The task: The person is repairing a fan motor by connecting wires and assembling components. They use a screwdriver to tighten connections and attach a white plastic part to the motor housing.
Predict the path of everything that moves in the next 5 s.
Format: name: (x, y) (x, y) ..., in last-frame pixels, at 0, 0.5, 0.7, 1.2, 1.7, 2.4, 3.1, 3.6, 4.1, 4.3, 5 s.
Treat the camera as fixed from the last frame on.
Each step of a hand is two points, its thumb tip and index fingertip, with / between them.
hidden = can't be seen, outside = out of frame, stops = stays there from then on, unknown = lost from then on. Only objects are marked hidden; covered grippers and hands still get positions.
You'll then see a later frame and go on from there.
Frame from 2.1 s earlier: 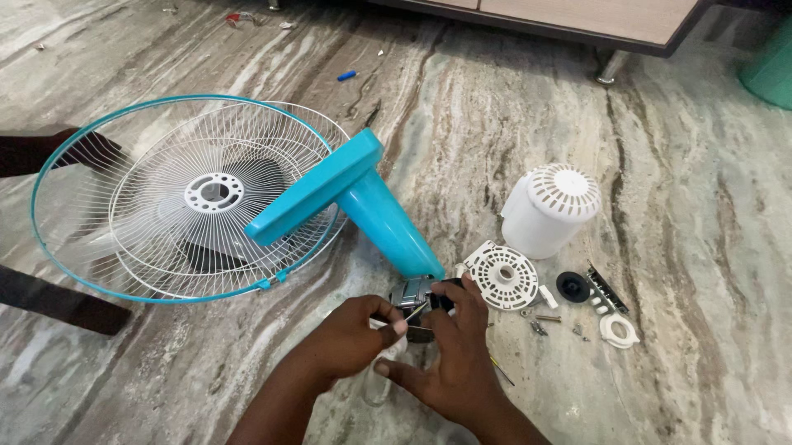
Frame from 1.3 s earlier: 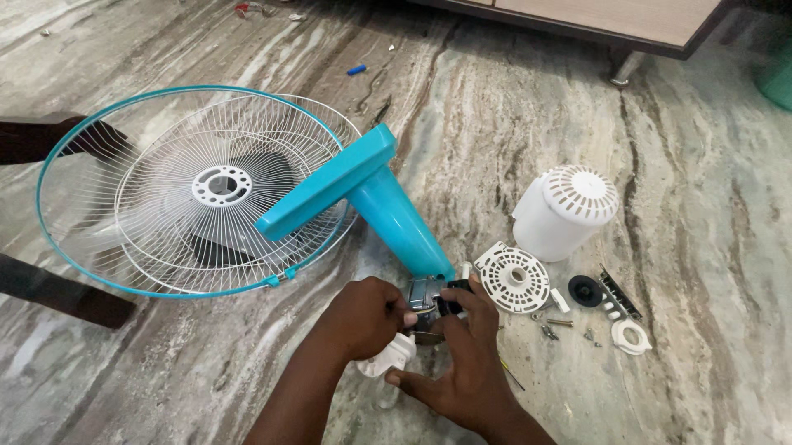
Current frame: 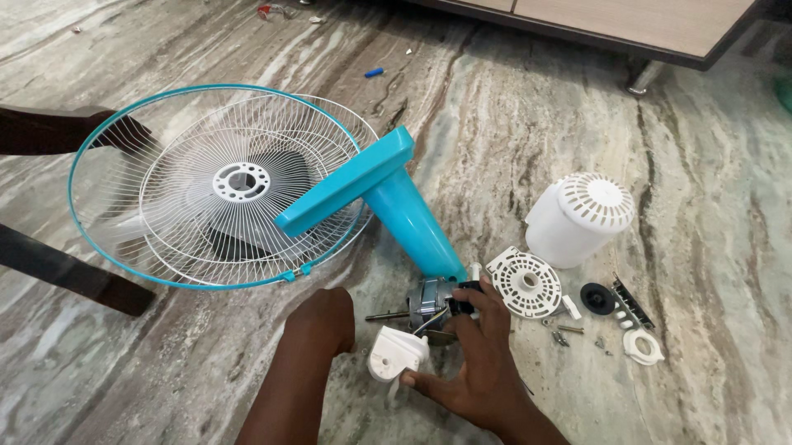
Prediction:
left hand: (347, 351)/(340, 326) (355, 350)/(352, 332) (359, 355)/(350, 339) (440, 338)/(435, 323) (417, 331)/(432, 332) (420, 385)/(431, 334) (402, 354)/(419, 334) (420, 327)/(427, 319) (417, 289)/(418, 281) (393, 293)/(398, 287) (408, 320)/(409, 325)
right hand: (406, 380)/(442, 328) (404, 381)/(441, 333) (406, 381)/(442, 336) (405, 384)/(440, 311) (404, 384)/(440, 319) (412, 383)/(440, 320) (454, 354)/(455, 320) (453, 347)/(462, 329) (447, 351)/(454, 334) (449, 347)/(447, 327) (456, 349)/(451, 320)

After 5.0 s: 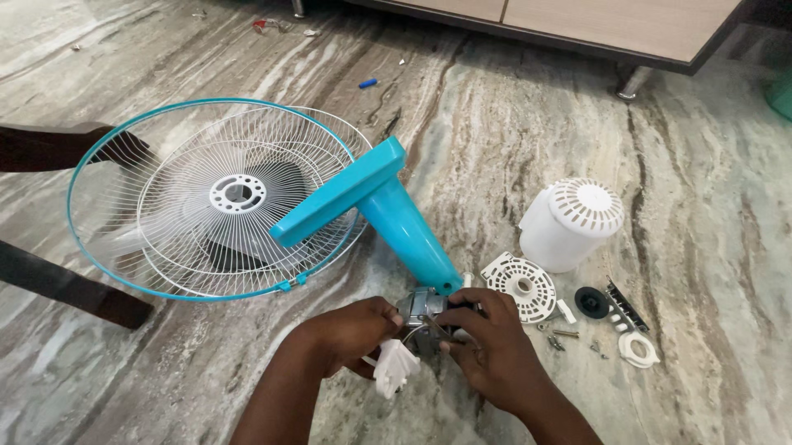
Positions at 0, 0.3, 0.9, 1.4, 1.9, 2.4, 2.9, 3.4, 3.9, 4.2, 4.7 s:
grey metal fan motor: (426, 314) (427, 317) (421, 313) (423, 310) (423, 311) (419, 310) (427, 294) (437, 293) (450, 292) (445, 293) (426, 302)
white plastic pivot bracket: (395, 366) (425, 385) (387, 373) (392, 380) (392, 380) (399, 379) (408, 364) (418, 346) (429, 327) (426, 328) (414, 362)
left hand: (400, 325)/(402, 331) (393, 309)/(399, 321) (396, 308)/(396, 305) (403, 344)/(404, 335) (368, 334)/(358, 324) (388, 333)/(386, 313) (395, 300)/(403, 279) (380, 310)/(373, 312) (412, 360)/(410, 359) (401, 374)/(407, 362) (393, 263)/(424, 285)
right hand: (448, 353)/(442, 325) (462, 361)/(450, 345) (438, 369)/(430, 354) (434, 353)/(436, 335) (433, 333)/(485, 303) (434, 345)/(451, 326) (436, 348)/(454, 292) (448, 350)/(455, 321) (451, 335)/(466, 311) (449, 338)/(470, 285) (436, 343)/(465, 312)

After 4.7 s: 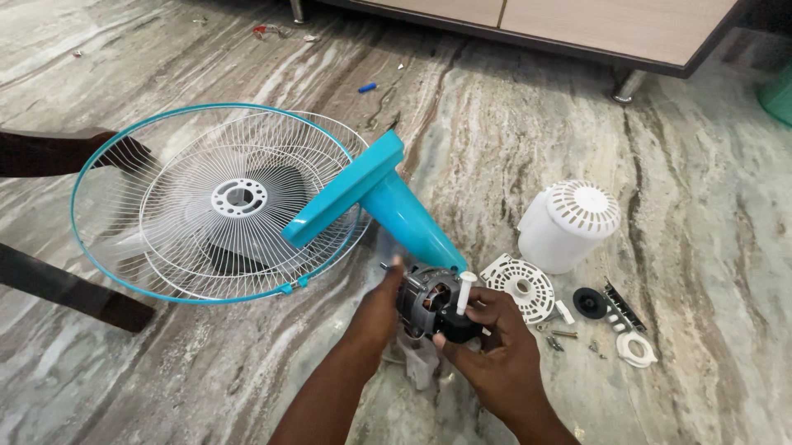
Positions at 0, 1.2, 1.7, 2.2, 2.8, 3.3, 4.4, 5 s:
grey metal fan motor: (429, 302) (352, 316) (348, 317) (356, 331) (349, 333) (331, 347) (358, 356) (390, 337)
white plastic pivot bracket: (418, 360) (425, 303) (427, 305) (431, 287) (439, 292) (423, 296) (444, 305) (452, 304)
left hand: (397, 263)/(427, 285) (321, 218)/(341, 253) (322, 218)/(340, 259) (320, 227)/(336, 274) (323, 234)/(329, 279) (307, 230)/(313, 284) (337, 233)/(340, 292) (366, 238)/(391, 274)
right hand: (439, 342)/(468, 311) (397, 378)/(393, 339) (400, 377)/(394, 350) (421, 374)/(418, 349) (416, 373)/(414, 361) (416, 390)/(401, 351) (406, 384)/(410, 322) (415, 384)/(424, 364)

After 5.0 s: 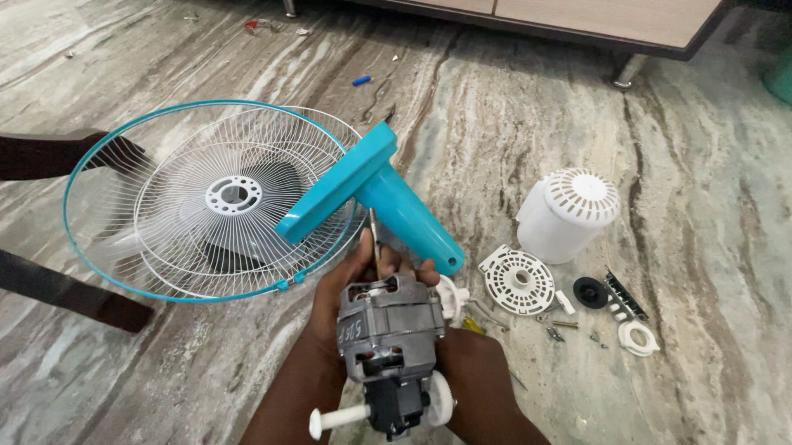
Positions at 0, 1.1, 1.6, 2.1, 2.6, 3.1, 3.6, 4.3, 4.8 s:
grey metal fan motor: (387, 334) (399, 312) (395, 314) (396, 309) (390, 297) (398, 299) (398, 303) (415, 308) (416, 306)
white plastic pivot bracket: (449, 299) (445, 259) (442, 258) (454, 254) (437, 238) (438, 238) (440, 243) (454, 246) (453, 244)
left hand: (360, 234)/(386, 270) (383, 262)/(388, 258) (379, 261)/(395, 264) (377, 259)/(387, 259) (364, 252)/(375, 250) (370, 254)/(377, 253) (376, 256)/(382, 256) (394, 263)/(392, 257) (393, 260)/(391, 256)
right hand: (414, 381)/(423, 360) (451, 329)/(442, 289) (468, 294)/(452, 275) (465, 292)/(468, 271) (437, 313)/(448, 307) (449, 317)/(449, 285) (440, 305)/(446, 288) (466, 307)/(454, 283) (471, 311)/(456, 277)

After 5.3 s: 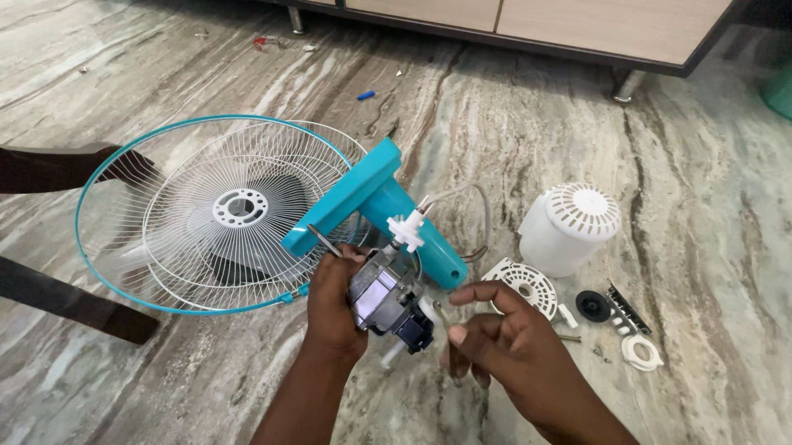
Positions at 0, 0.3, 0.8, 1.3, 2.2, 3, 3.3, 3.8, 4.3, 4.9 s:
grey metal fan motor: (385, 297) (403, 306) (415, 318) (409, 308) (427, 323) (417, 326) (419, 327) (426, 331) stops
white plastic pivot bracket: (406, 230) (431, 239) (450, 251) (438, 243) (461, 251) (458, 262) (459, 263) (472, 273) (455, 257) (462, 260)
left hand: (354, 261)/(356, 258) (375, 265)/(373, 263) (391, 275)/(388, 269) (381, 268)/(379, 264) (397, 278)/(399, 276) (395, 280)/(396, 274) (396, 276)/(397, 270) (407, 285)/(410, 277) (395, 279)/(397, 277) (402, 280)/(405, 278)
right hand: (451, 328)/(448, 306) (447, 328)/(447, 298) (447, 312)/(443, 285) (444, 324)/(440, 307) (489, 305)/(482, 292) (483, 317)/(481, 320) (482, 316)/(487, 310) (463, 325)/(458, 323) (460, 318)/(452, 303) (469, 324)/(478, 289)

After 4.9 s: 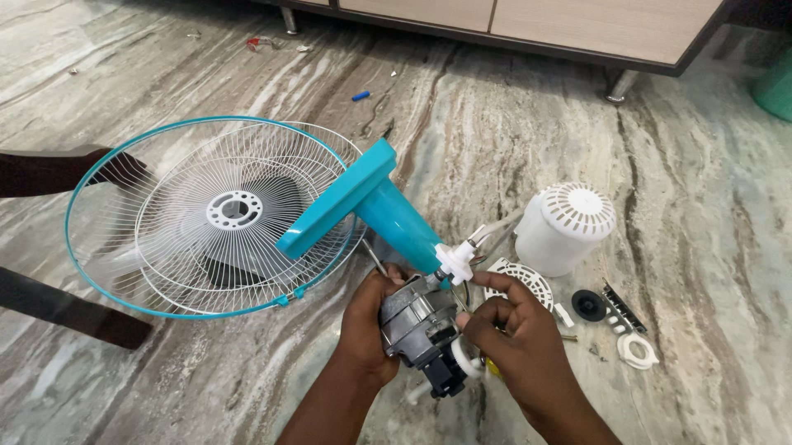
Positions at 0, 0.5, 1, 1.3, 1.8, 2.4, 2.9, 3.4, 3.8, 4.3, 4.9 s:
grey metal fan motor: (420, 326) (430, 332) (429, 347) (428, 348) (426, 353) (429, 379) (433, 386) (435, 382) (431, 382) (428, 387) (425, 393)
white plastic pivot bracket: (455, 261) (466, 264) (473, 273) (473, 275) (464, 289) (446, 301) (446, 306) (447, 309) (448, 308) (453, 307) (455, 297)
left hand: (395, 281)/(399, 279) (404, 287)/(406, 284) (413, 296)/(418, 297) (412, 297)/(422, 299) (413, 306)/(419, 314) (425, 333)/(421, 337) (443, 348)/(436, 345) (447, 348)/(435, 334) (449, 346)/(432, 327) (451, 357)/(445, 321) (443, 355)/(458, 312)
right hand: (463, 324)/(472, 289) (483, 294)/(475, 287) (483, 296)/(472, 297) (488, 302)/(475, 298) (474, 312)/(467, 307) (456, 320)/(457, 317) (469, 326)/(463, 324) (465, 325)/(464, 314) (466, 324)/(465, 310) (467, 324)/(463, 308) (459, 324)/(457, 308)

